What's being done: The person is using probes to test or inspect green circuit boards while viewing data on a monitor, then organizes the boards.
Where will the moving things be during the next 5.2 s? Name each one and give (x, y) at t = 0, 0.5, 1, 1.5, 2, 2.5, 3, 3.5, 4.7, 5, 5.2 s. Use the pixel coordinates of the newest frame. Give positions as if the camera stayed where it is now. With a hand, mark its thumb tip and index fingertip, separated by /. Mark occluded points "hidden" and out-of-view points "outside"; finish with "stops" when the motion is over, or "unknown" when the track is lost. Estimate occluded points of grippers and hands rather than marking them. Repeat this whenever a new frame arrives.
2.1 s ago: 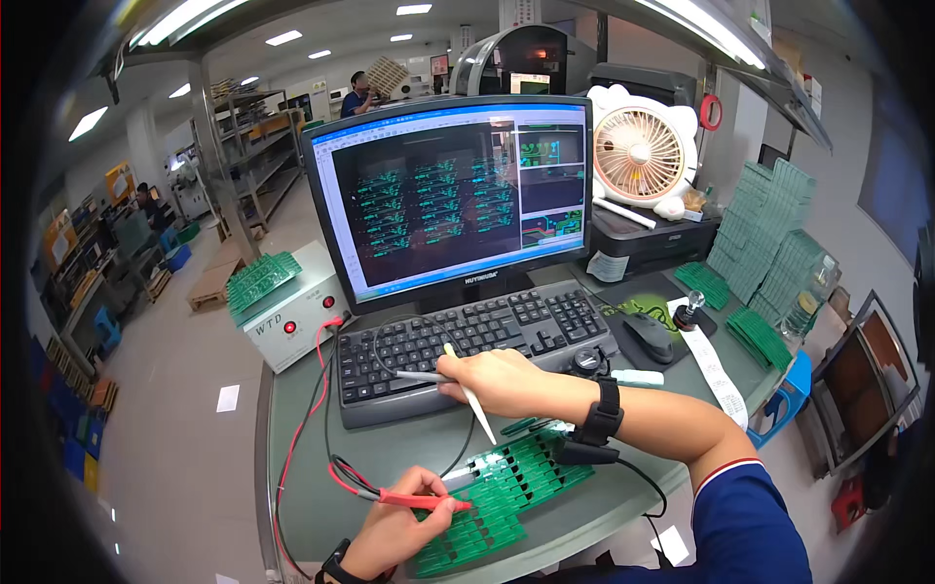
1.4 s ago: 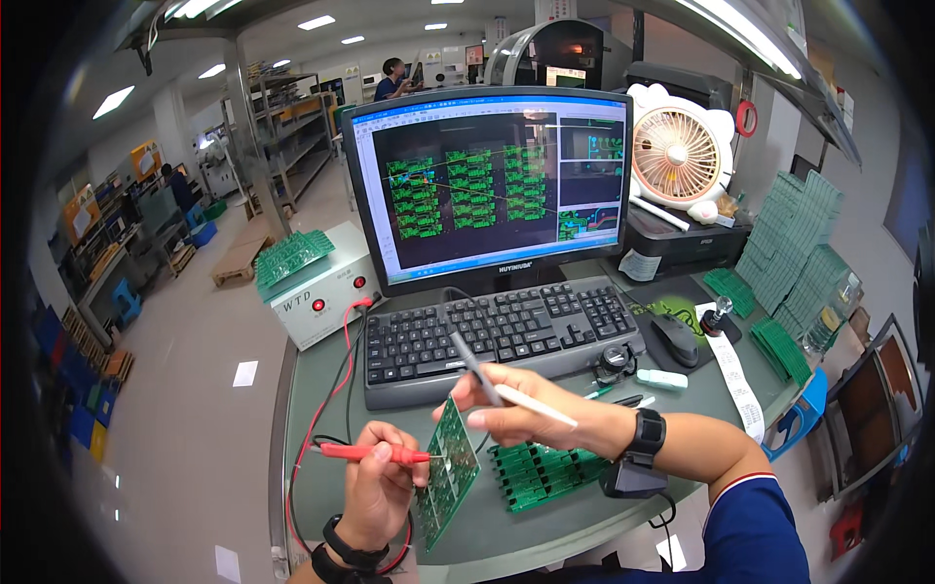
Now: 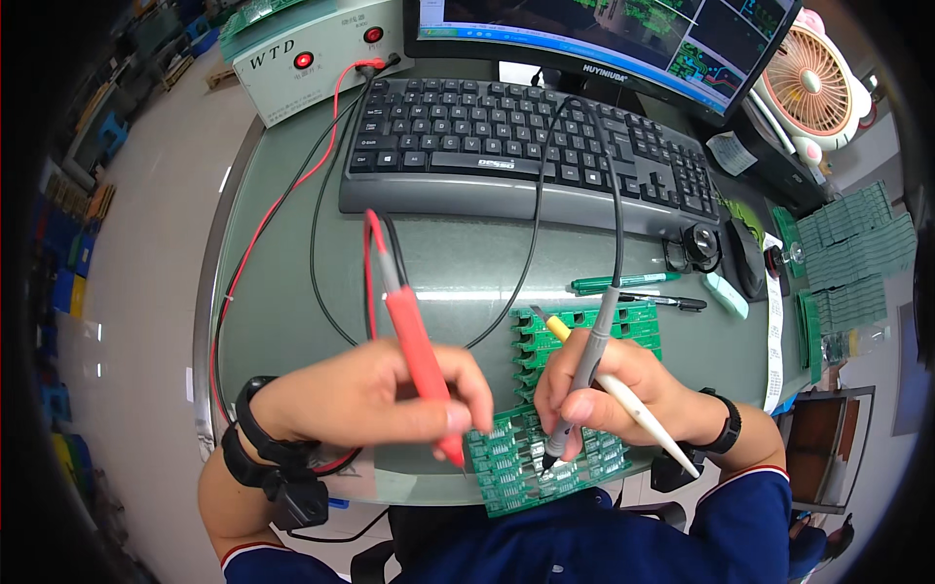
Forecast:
red test probe: (421, 361) (434, 377) (406, 340) (417, 364) (415, 366) (415, 368) (416, 368) (419, 376) (413, 369) (414, 368) (404, 355)
gray test probe: (584, 372) (639, 353) (618, 352) (625, 361) (625, 363) (629, 359) (630, 358) (630, 358) (629, 375) stops
white and yellow craft knife: (614, 387) (669, 356) (643, 356) (632, 363) (632, 362) (634, 359) (634, 356) (633, 357) stops
green circuit board panel: (548, 453) (564, 396) (553, 386) stops
left hand: (469, 424)/(477, 431) (490, 428)/(502, 425) (475, 375)/(488, 371) (485, 393)/(494, 370) (485, 393)/(493, 374) (481, 393)/(498, 373) (486, 392)/(495, 373) (487, 394)/(500, 377) (480, 390)/(493, 373) (480, 391)/(493, 374) (473, 385)/(483, 366)
right hand: (564, 407)/(559, 404) (609, 390)/(625, 357) (585, 362)/(601, 342) (566, 388)/(595, 365) (567, 389)/(595, 368) (569, 381)/(597, 360) (568, 379)/(595, 362) (568, 379)/(597, 361) (561, 396)/(596, 373) stops

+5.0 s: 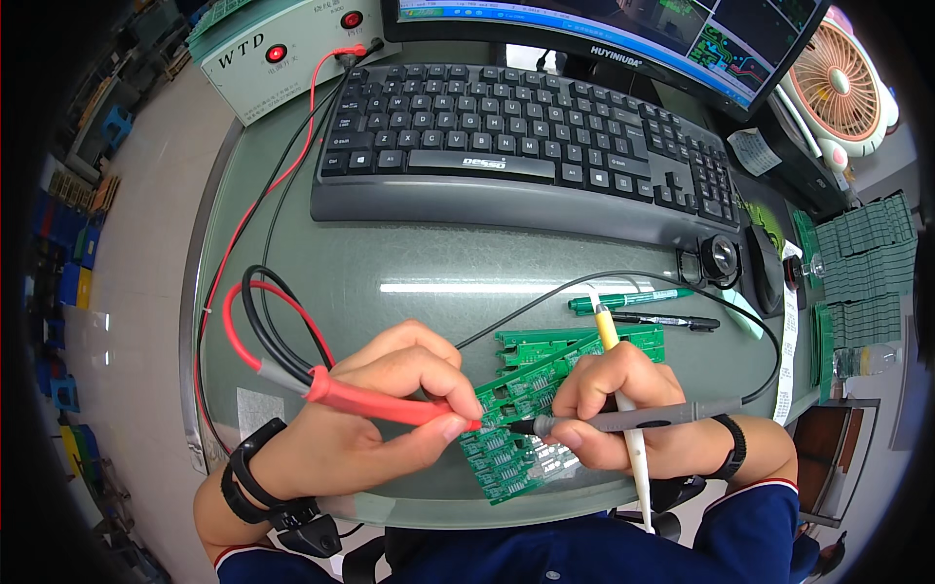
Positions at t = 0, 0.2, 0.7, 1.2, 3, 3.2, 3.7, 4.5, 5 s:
red test probe: (383, 404) (372, 390) (373, 386) (381, 392) (367, 382) (368, 384) (368, 384) (367, 387) (383, 370)
gray test probe: (625, 419) (625, 419) (624, 421) (624, 421) (626, 420) (626, 419) (621, 424) (624, 415) (535, 319)
white and yellow craft knife: (625, 404) (625, 404) (625, 407) (626, 406) (627, 404) (627, 404) (624, 410) (632, 406) (587, 383)
left hand: (455, 430)/(469, 414) (447, 424)/(458, 405) (445, 419)/(455, 398) (454, 421)/(463, 405) (435, 416)/(445, 399) (436, 416)/(445, 398) (437, 417)/(447, 399) (434, 418)/(443, 401) (444, 405)/(467, 338)
right hand: (547, 437)/(588, 415) (547, 437)/(587, 415) (546, 440)/(587, 415) (547, 440)/(588, 415) (549, 438)/(587, 412) (549, 437)/(587, 412) (545, 445)/(582, 417) (557, 433)/(590, 404) (495, 398)/(501, 325)

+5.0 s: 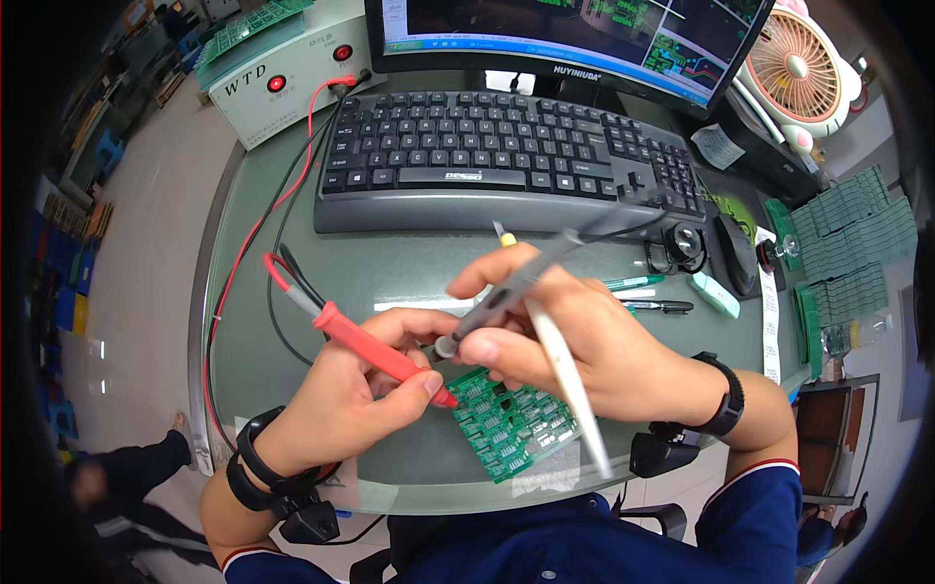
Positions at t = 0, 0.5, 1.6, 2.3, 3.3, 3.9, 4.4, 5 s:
red test probe: (380, 355) (378, 346) (373, 336) (401, 348) (378, 325) (329, 319) (361, 374) (400, 371)
gray test probe: (505, 295) (346, 291) (345, 287) (378, 289) (355, 271) (280, 269) (358, 300) (516, 281)
white and yellow craft knife: (555, 347) (612, 422) (577, 374) (548, 389) (528, 227) (597, 279) (569, 310) (590, 303)
green circuit board panel: (526, 409) (531, 395) (527, 387) (497, 386) (494, 381) (471, 351) (484, 385) (462, 392)
left hand: (434, 383)/(452, 326) (433, 380)/(432, 350) (424, 364)/(419, 334) (448, 376)/(453, 352) (424, 347)/(422, 333) (375, 325)/(369, 306) (377, 340)/(432, 387) (433, 364)/(433, 398)
right hand: (476, 361)/(479, 306) (553, 423)/(535, 376) (560, 436)/(542, 355) (524, 453)/(515, 374) (503, 218)/(507, 212) (533, 278)/(530, 278) (508, 308)/(512, 311) (494, 296)/(509, 293)

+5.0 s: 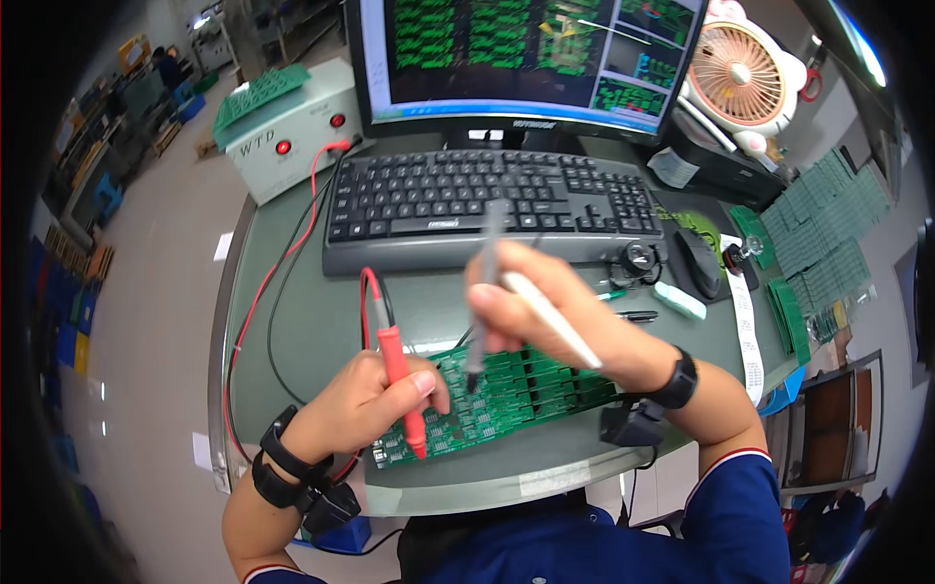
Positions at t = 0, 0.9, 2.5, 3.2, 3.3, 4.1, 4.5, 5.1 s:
red test probe: (400, 383) (386, 372) (376, 372) (390, 373) (392, 369) (388, 371) (393, 375) (398, 365)
gray test probe: (484, 299) (570, 382) (351, 319) (370, 323) (369, 316) (364, 319) (373, 318) (495, 261)
white and yellow craft knife: (544, 311) (559, 373) (707, 272) (699, 268) (698, 267) (697, 266) (719, 292) (525, 318)
left hand: (427, 373)/(430, 407) (426, 374)/(429, 383) (415, 381)/(414, 370) (427, 388)/(430, 377) (427, 384)/(431, 374) (425, 384)/(427, 370) (425, 390)/(429, 382) (439, 381)/(439, 373)
right hand: (466, 310)/(481, 310) (507, 413)/(528, 386) (675, 227)/(650, 232) (682, 266)/(691, 242) (683, 264)/(692, 241) (684, 265)/(693, 243) (678, 252)/(660, 249) (455, 312)/(478, 299)

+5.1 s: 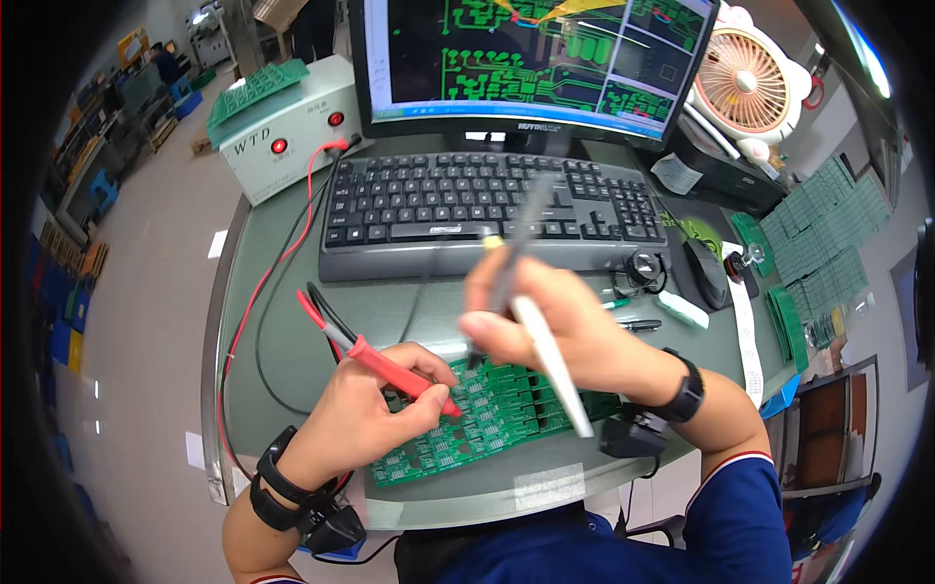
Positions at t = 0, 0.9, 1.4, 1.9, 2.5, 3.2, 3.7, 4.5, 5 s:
red test probe: (400, 377) (390, 396) (393, 395) (393, 396) (391, 394) (393, 395) stops
gray test probe: (507, 272) (574, 385) (570, 387) (574, 386) (571, 386) (571, 392) (571, 394) (572, 397) (571, 402)
white and yellow craft knife: (538, 333) (556, 387) (556, 388) (558, 386) (554, 386) (555, 389) (554, 391) (553, 393) (550, 401)
left hand: (444, 395)/(443, 386) (436, 412)/(428, 394) stops
right hand: (464, 326)/(487, 312) (504, 422)/(527, 402) (500, 424)/(523, 399) (500, 427)/(524, 399) (502, 423)/(525, 400) (498, 430)/(520, 399) (497, 430)/(518, 402) (496, 433)/(518, 404) (496, 434)/(521, 411)

